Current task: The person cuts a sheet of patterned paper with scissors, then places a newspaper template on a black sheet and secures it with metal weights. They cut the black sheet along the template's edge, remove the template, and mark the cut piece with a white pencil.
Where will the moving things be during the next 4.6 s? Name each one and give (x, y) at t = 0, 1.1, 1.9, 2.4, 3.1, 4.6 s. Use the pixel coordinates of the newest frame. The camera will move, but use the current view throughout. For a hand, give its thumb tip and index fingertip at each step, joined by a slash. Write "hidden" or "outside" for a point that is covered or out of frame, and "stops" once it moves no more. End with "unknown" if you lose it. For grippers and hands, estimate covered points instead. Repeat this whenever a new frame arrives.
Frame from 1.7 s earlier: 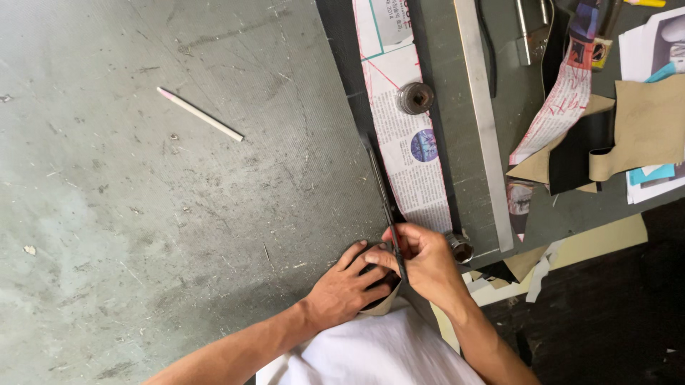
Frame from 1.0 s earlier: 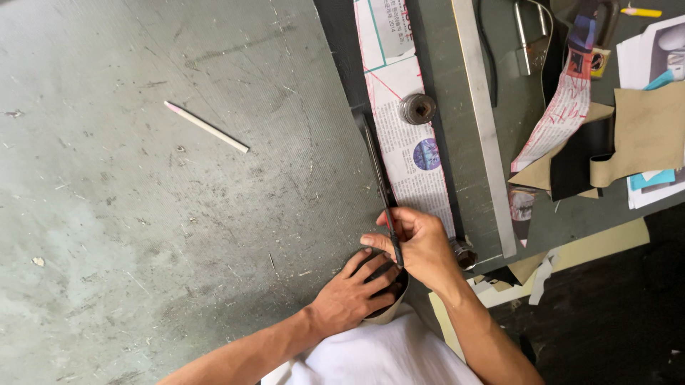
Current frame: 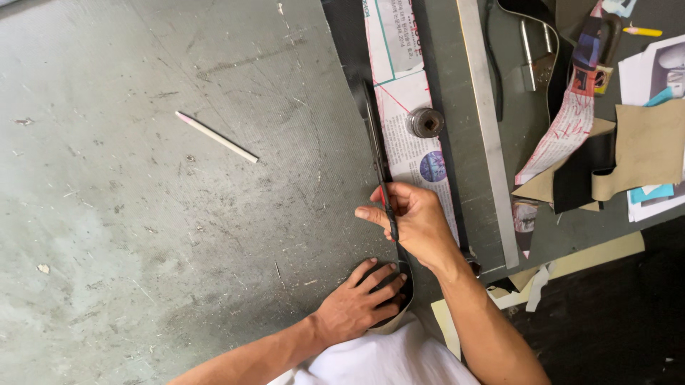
scissors with red and black handles: (382, 182) (374, 147) (366, 106) (365, 96) (358, 68) outside
large black leather sheet on a roll: (346, 37) outside outside outside outside outside
left hand: (382, 313)/(398, 302) (381, 313)/(397, 302) (383, 313)/(397, 300) (390, 312)/(394, 303) (393, 307)/(393, 302) (400, 290)/(407, 287)
right hand: (359, 213)/(371, 205) (347, 177)/(361, 174) (339, 137)/(355, 138) (335, 121)/(352, 124) (325, 92)/(342, 99) (300, 7)/(314, 31)

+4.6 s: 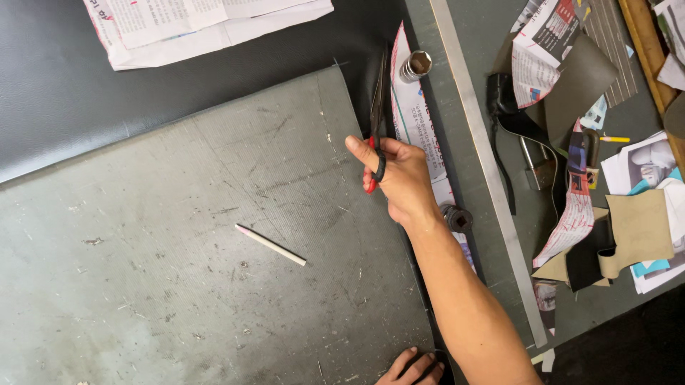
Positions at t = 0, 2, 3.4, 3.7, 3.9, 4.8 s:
scissors with red and black handles: (377, 128) (358, 76) (488, 139) (433, 90) (436, 74) (614, 177)
large black leather sheet on a roll: (182, 91) hidden hidden (125, 170) hidden hidden
thin black leather offcut strip: hidden hidden hidden (392, 261) (417, 312) hidden
right hand: (351, 142)/(358, 155) (338, 69)/(340, 100) (507, 175)/(506, 177) (457, 122)/(466, 120) (455, 110)/(456, 94) (612, 228)/(621, 185)

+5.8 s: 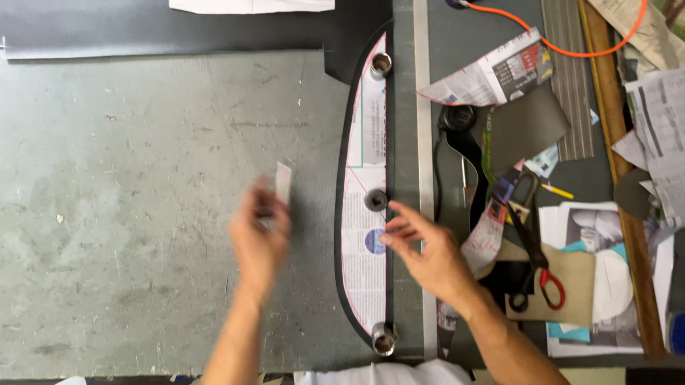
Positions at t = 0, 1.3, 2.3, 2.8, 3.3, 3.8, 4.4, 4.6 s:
white pencil: (281, 187) (439, 187) (371, 345) (354, 338) (362, 328) (362, 338) (394, 157) (403, 119)
long curved newspaper template: (365, 187) (370, 179) (326, 185) stops
curved black leather piece: (341, 198) (341, 198) (351, 225) (352, 228) (351, 232) (351, 234) (351, 222) (351, 222)
left hand: (280, 211)/(270, 182) (401, 343)/(400, 292) (334, 348)/(321, 295) (335, 360)/(322, 295) (336, 359)/(323, 294) (336, 360)/(322, 294) (335, 360)/(323, 289) (334, 359)/(323, 288)
right hand: (388, 243)/(390, 210) (424, 197)/(427, 163) (357, 357)/(346, 337) (347, 340)/(338, 328) (345, 334)/(338, 323) (350, 340)/(343, 330) (375, 175)/(379, 148) (383, 127)/(387, 102)

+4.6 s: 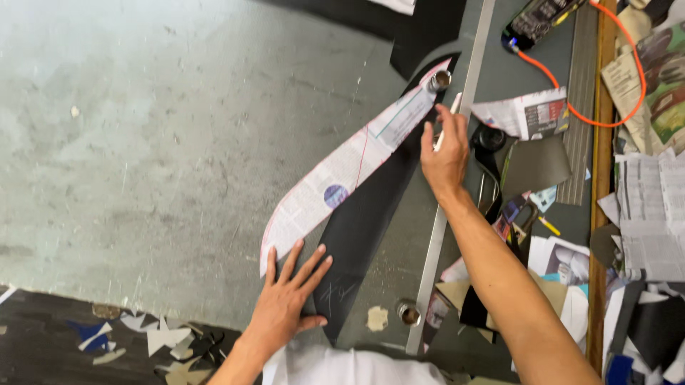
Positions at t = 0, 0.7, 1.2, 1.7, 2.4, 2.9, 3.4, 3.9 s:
white pencil: (447, 121) (440, 180) (446, 234) (452, 239) hidden hidden (656, 267) (444, 260)
long curved newspaper template: (353, 160) (353, 160) (353, 160) (356, 158) (508, 157) (682, 224) outside outside
shiny metal socket weight: (440, 80) (425, 193) (421, 234) stops
curved black leather piece: (369, 209) (369, 209) (369, 209) (369, 209) (369, 209) (369, 209) (376, 190) (400, 250)
left hand: (320, 329)/(330, 256) (326, 328)/(332, 255) (337, 260)/(332, 224) (341, 185)/(331, 150) (329, 203)/(331, 182) (294, 226)/(290, 203) (348, 256)/(346, 219) (391, 246)/(397, 214)
right hand: (427, 124)/(439, 102) (415, 188)/(426, 172) (404, 243)/(435, 216) (422, 241)/(429, 226) (566, 178)/(565, 177) outside (623, 259)/(653, 243) (416, 261)/(419, 240)

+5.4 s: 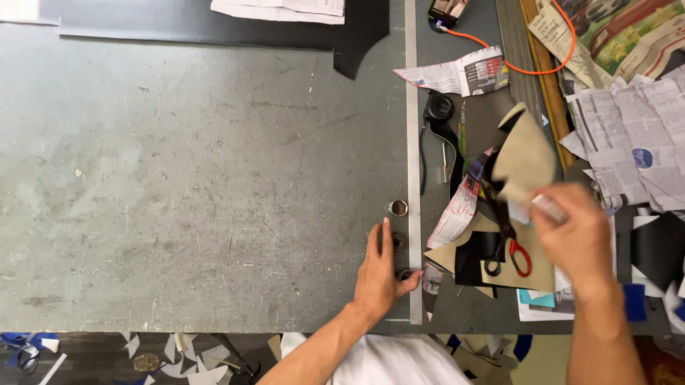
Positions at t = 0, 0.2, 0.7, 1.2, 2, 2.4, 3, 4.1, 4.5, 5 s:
white pencil: (548, 207) (504, 244) (414, 266) (408, 275) (494, 160) (464, 191) hidden hidden hidden hidden
dark metal socket weight: (397, 243) (403, 235) (403, 233) (406, 218) (399, 209) stops
shiny metal socket weight: (398, 209) (398, 207) (400, 203) (402, 201) (394, 192) stops
curved black leather piece: (527, 160) (495, 190) (491, 181) stops
large black leather sheet on a roll: (187, 24) (187, 24) (187, 24) (187, 24) (187, 24) (187, 24) outside (100, 63) (85, 122) (84, 189)
left hand: (419, 275)/(381, 219) (420, 256)/(386, 207) (410, 246)/(388, 197) (410, 232)/(393, 184) (269, 244)/(252, 216) (31, 220)/(32, 210) outside outside outside outside
right hand: (531, 209)/(537, 193) (483, 245)/(489, 230) (395, 279)/(409, 249) (391, 288)/(404, 263) (486, 175)/(494, 163) (422, 150)/(427, 145) (265, 48)/(265, 28) (285, 167)/(278, 147) (274, 243)/(270, 221) (272, 307)/(270, 285)

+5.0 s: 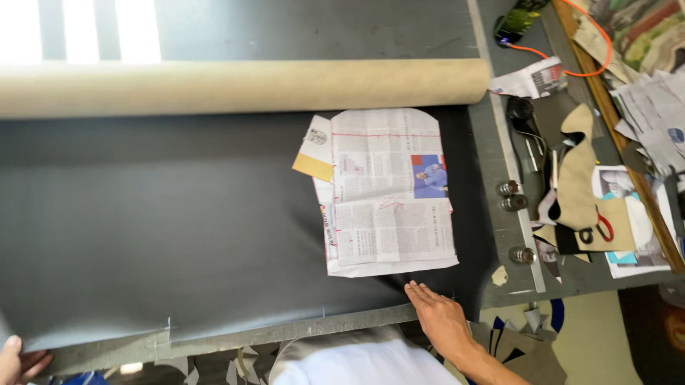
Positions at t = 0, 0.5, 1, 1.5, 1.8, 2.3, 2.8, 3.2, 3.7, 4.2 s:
large black leather sheet on a roll: (225, 219) (225, 231) (245, 212) (274, 158) (262, 137) (240, 154) (240, 169) (246, 169) (236, 184) (253, 188)
right hand: (419, 305)/(411, 285) (445, 280)/(444, 267) (471, 249)/(477, 236) (482, 240)/(481, 231) (485, 233)/(490, 224) (478, 204)/(489, 200) (466, 187)/(479, 184) (469, 184)/(480, 183) (475, 190)/(485, 189) (479, 203)/(489, 202)

